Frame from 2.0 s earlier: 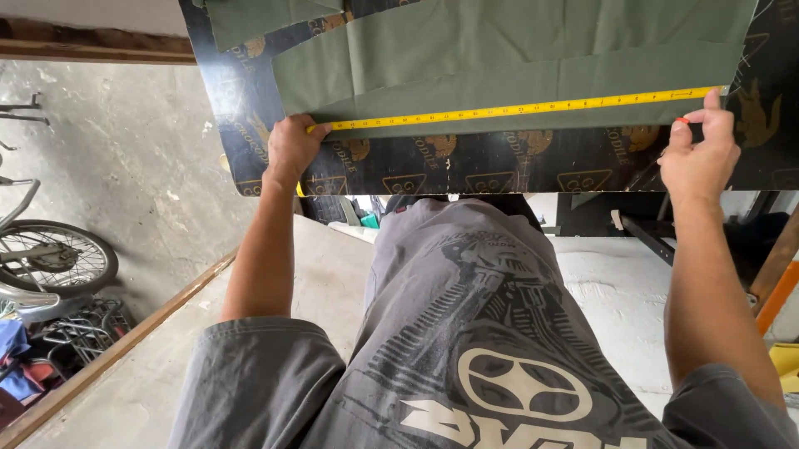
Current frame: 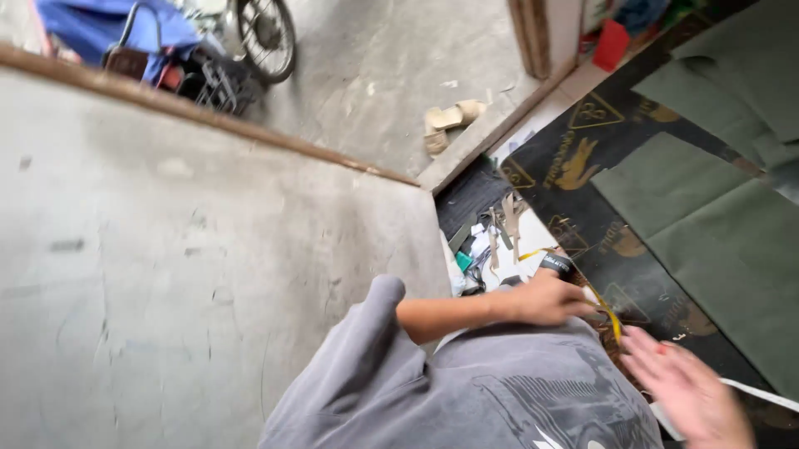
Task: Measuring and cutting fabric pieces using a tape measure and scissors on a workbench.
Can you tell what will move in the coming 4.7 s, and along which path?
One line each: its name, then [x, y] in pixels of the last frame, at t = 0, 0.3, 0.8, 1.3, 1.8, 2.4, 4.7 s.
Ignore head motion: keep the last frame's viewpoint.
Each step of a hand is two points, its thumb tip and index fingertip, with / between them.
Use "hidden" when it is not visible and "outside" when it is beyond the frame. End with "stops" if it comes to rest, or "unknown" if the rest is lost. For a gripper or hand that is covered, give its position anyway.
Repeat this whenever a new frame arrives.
yellow tape measure: [612, 319] [678, 351] [714, 341] [725, 322] [689, 275] [718, 284] outside
small red tailor's chalk: [660, 350] outside [662, 360] [709, 354] hidden hidden hidden
left hand: [587, 310]/[583, 310] [560, 340]/[554, 336] [646, 321]/[641, 340] [748, 326]/[753, 324] [729, 247]/[749, 231] [711, 238]/[736, 222] [660, 190]/[678, 159]
right hand: [681, 354]/[668, 347] outside [670, 364]/[673, 358] [722, 362]/[730, 357] [677, 282]/[649, 287] [707, 302]/[687, 308] outside

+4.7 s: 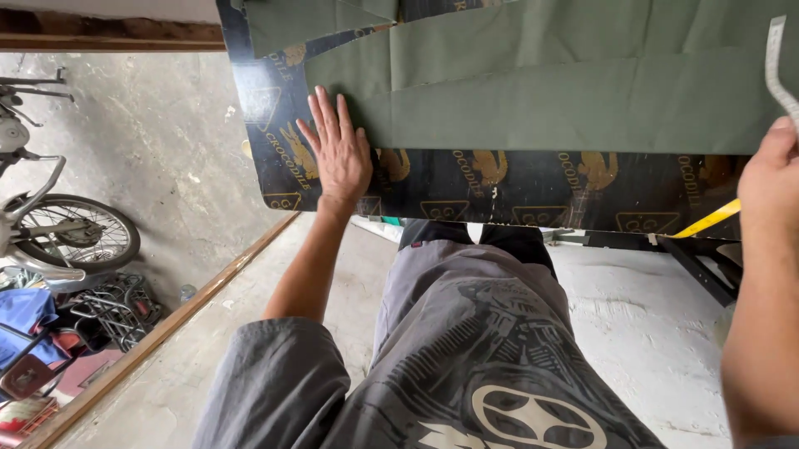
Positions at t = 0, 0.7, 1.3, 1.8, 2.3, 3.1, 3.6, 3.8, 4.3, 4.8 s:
yellow tape measure: [724, 212] [434, 162] [427, 149] [429, 151] [429, 152] [427, 153] [424, 149] [423, 151] [423, 156] [430, 155]
small red tailor's chalk: hidden hidden hidden hidden hidden [471, 143] [423, 78] [423, 79] [430, 140] [435, 193]
left hand: [359, 130]/[339, 96] [425, 136]/[435, 139] [423, 124]/[426, 101] [428, 133]/[429, 99] [428, 135]/[427, 100] [425, 139]/[426, 102] [426, 139]/[426, 100] [425, 137]/[427, 99] [424, 139]/[426, 99] [428, 142]/[429, 105]
right hand: [786, 121]/[781, 140] [432, 191]/[420, 206] [425, 163]/[418, 176] [424, 163]/[421, 179] [427, 171]/[433, 179] [469, 147]/[465, 135] [426, 76]/[420, 74] [428, 75]/[422, 77] [443, 85]/[442, 84] [441, 192]/[437, 185]

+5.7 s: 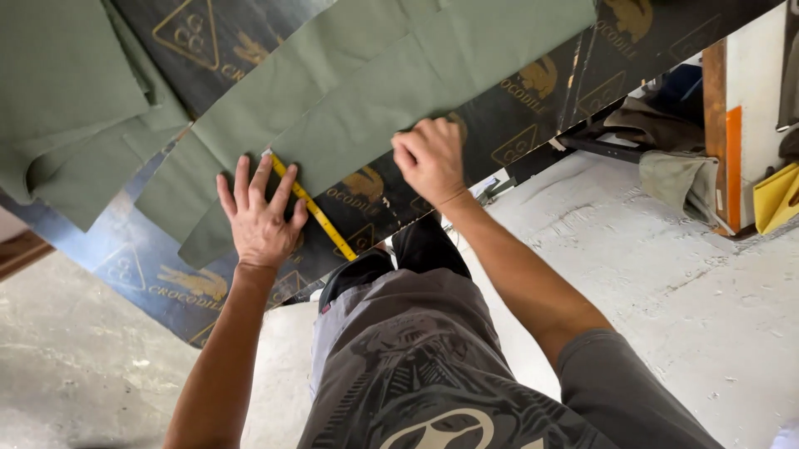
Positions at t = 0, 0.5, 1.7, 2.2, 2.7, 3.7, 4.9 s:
yellow tape measure: [312, 206] [315, 207] [348, 187] [435, 139] [433, 131] stops
small red tailor's chalk: hidden hidden hidden [469, 162] [473, 136] [483, 76] [448, 92]
left hand: [304, 198]/[296, 165] [307, 191]/[298, 165] [348, 188]/[336, 154] [439, 132]/[427, 94] [425, 112]/[416, 79] [448, 129]/[423, 86] [441, 130]/[417, 84]
right hand: [398, 140]/[400, 146] [566, 38]/[558, 53] [363, 217]/[371, 210] [454, 168]/[452, 167] [447, 161]/[460, 142] [485, 78]/[474, 70] [447, 92]/[445, 94]

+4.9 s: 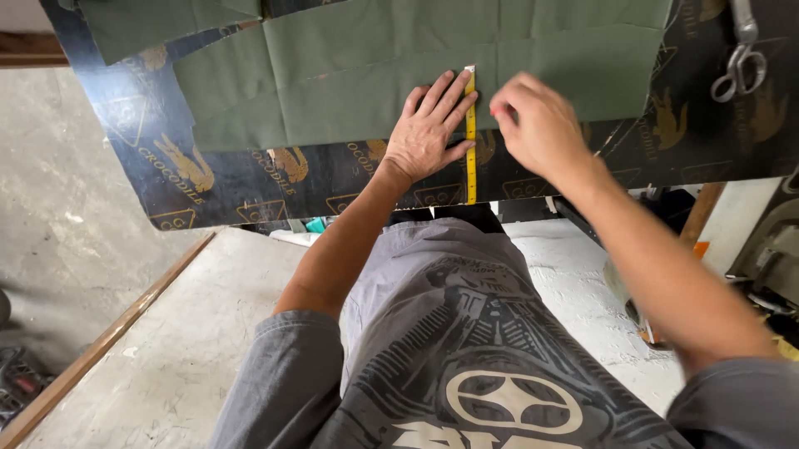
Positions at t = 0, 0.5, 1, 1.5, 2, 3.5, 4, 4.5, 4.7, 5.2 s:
yellow tape measure: [471, 137] [598, 136] [705, 119] [708, 112] [704, 111] [710, 260] outside outside hidden hidden
small red tailor's chalk: [498, 112] [603, 133] [725, 134] [724, 87] [671, 48] hidden hidden hidden hidden hidden
long dark metal ruler: hidden hidden outside outside outside outside outside outside [724, 77] [569, 84]
metal tailor's scissors: [745, 40] [745, 40] [745, 40] [745, 40] [745, 40] [745, 40] [745, 40] [745, 40] [745, 40] outside
small tapered green fabric piece: hidden hidden hidden hidden hidden hidden outside outside [717, 48] [649, 69]
left hand: [474, 142]/[474, 92] [569, 140]/[583, 90] [648, 128]/[666, 73] [649, 126]/[665, 74] [647, 127]/[661, 75] [474, 230]/[470, 211] [523, 196]/[521, 185] [653, 126]/[608, 104] [622, 61]/[627, 76] [480, 70]/[489, 84]
right hand: [497, 113]/[495, 113] [607, 135]/[604, 133] [728, 138]/[726, 129] [722, 89]/[725, 84] [680, 42]/[675, 45] [756, 295]/[751, 300] outside [748, 56]/[758, 42] [666, 96]/[659, 63] outside

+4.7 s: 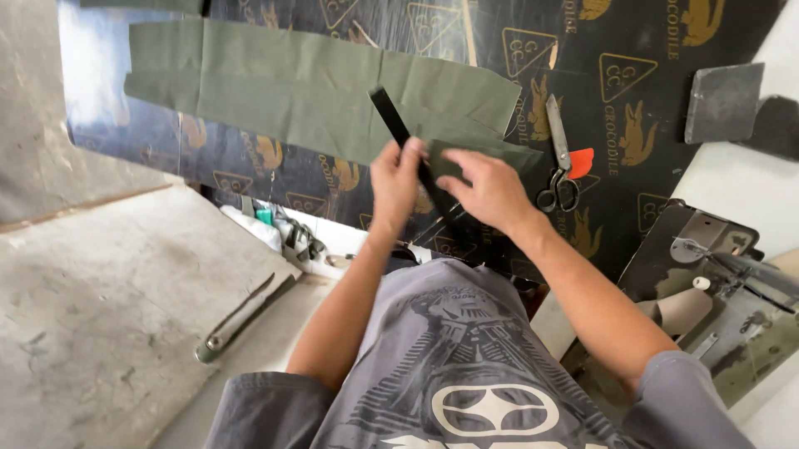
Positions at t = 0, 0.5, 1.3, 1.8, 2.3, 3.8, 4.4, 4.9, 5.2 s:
small red tailor's chalk: hidden hidden [687, 150] [522, 142] [413, 115] hidden hidden [472, 153] [470, 149]
long dark metal ruler: [418, 162] [355, 137] [376, 138] [388, 143] [364, 141] [379, 146] [383, 145] [351, 135] [268, 115]
metal tailor's scissors: [561, 162] [596, 172] [623, 207] stops
small tapered green fabric piece: [484, 156] [481, 164] [566, 190] [550, 198] stops
large orange-red tailor's chalk: [581, 162] [607, 184] [634, 196] stops
left hand: [414, 139]/[420, 153] [325, 110]/[334, 124] [334, 123]/[314, 121] [423, 149]/[372, 134] [426, 152]/[370, 134] [435, 155]/[376, 136] [434, 156]/[374, 136] [427, 152]/[367, 133] [333, 124]/[268, 108]
right hand: [437, 176]/[441, 151] [592, 171]/[606, 140] [643, 159]/[641, 162] [511, 147]/[497, 142] [398, 118]/[391, 114] unknown

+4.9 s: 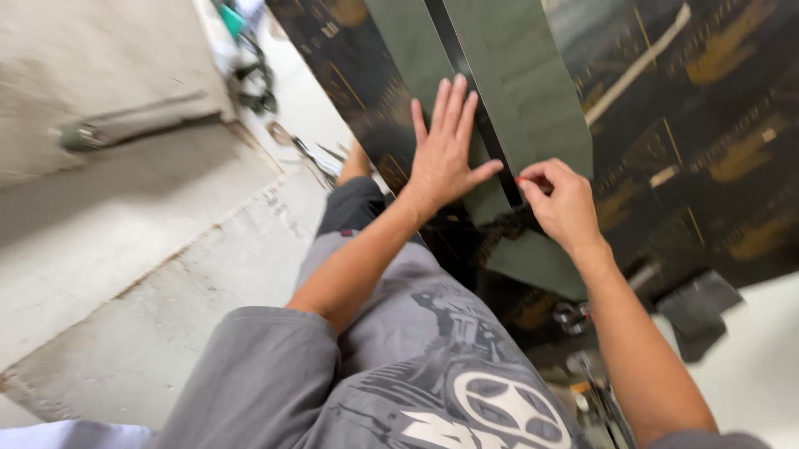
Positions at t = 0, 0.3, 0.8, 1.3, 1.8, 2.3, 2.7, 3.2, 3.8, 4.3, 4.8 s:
small red tailor's chalk: [518, 182] [519, 176] [504, 129] [467, 58] outside outside [596, 96] [596, 96] hidden hidden hidden
long dark metal ruler: [472, 94] outside outside outside outside outside outside [644, 89] [644, 89] [644, 89] hidden
metal tailor's scissors: [576, 317] [576, 317] [576, 317] [576, 317] [576, 317] [576, 317] [576, 317] [576, 317] [566, 321] [378, 204] [255, 6]
left hand: [505, 164]/[473, 94] [448, 49]/outside [443, 6]/outside outside outside outside [546, 70]/outside [602, 135]/[641, 80] [439, 145]/[459, 105] outside outside
right hand: [525, 182]/[524, 180] [525, 180]/[522, 178] [506, 106]/[502, 105] [463, 7]/[457, 2] outside outside [575, 125]/[586, 112] [535, 326]/[548, 324] [540, 341]/[539, 321] [347, 228]/[341, 246] [216, 28]/[240, 71]

